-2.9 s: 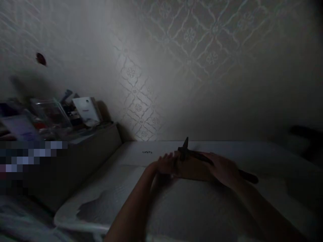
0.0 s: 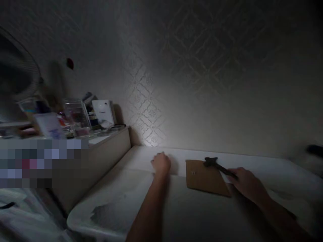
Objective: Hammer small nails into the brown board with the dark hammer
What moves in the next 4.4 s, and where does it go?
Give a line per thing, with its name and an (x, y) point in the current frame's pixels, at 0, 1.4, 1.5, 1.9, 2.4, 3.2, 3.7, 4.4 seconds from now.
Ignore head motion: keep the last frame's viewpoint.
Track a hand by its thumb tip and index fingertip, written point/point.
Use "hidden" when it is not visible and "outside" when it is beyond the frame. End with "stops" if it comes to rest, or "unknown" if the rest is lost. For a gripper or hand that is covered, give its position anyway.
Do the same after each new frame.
dark hammer: hidden (242, 181) (242, 181) (242, 181) (242, 181) (242, 181) (238, 181) (231, 171)
small metal nail: hidden (177, 156) (186, 160) (194, 169) (195, 172) stops
left hand: (166, 158)/(164, 154) (176, 156)/(177, 156) (183, 160)/(185, 160) (195, 167)/(196, 169) (196, 173)/(196, 173) (194, 176)/(196, 174) (193, 178)/(196, 174) (192, 180)/(195, 168)

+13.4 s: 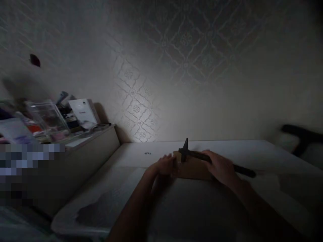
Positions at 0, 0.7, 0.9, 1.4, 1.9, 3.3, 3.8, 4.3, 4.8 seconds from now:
dark hammer: (210, 159) (210, 160) (211, 159) (221, 162) (222, 165) stops
right hand: (205, 161)/(200, 155) (205, 160)/(201, 155) (206, 160)/(201, 155) (211, 158)/(209, 157) (213, 161)/(212, 161) (200, 163)/(197, 162) stops

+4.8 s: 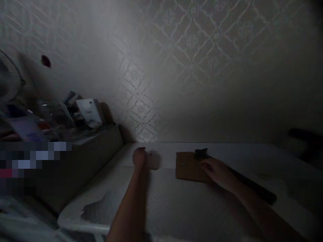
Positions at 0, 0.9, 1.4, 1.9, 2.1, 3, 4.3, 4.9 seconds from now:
dark hammer: (228, 169) (228, 169) (228, 169) (228, 169) (228, 169) (227, 169) (217, 161) (218, 161)
small metal nail: hidden (151, 153) (166, 149) (187, 162) (188, 163) (189, 165) stops
left hand: (144, 153)/(145, 149) (150, 156)/(150, 155) (165, 150)/(165, 149) (186, 160)/(186, 162) (188, 162)/(188, 164) (186, 166)/(188, 167) (185, 169)/(185, 164) (185, 175)/(181, 157)
right hand: (202, 166)/(200, 166) (202, 167)/(199, 167) (202, 166)/(199, 166) (202, 166)/(198, 166) (202, 166)/(199, 166) (214, 162)/(214, 160) (211, 162)/(205, 156) (211, 162)/(205, 156)

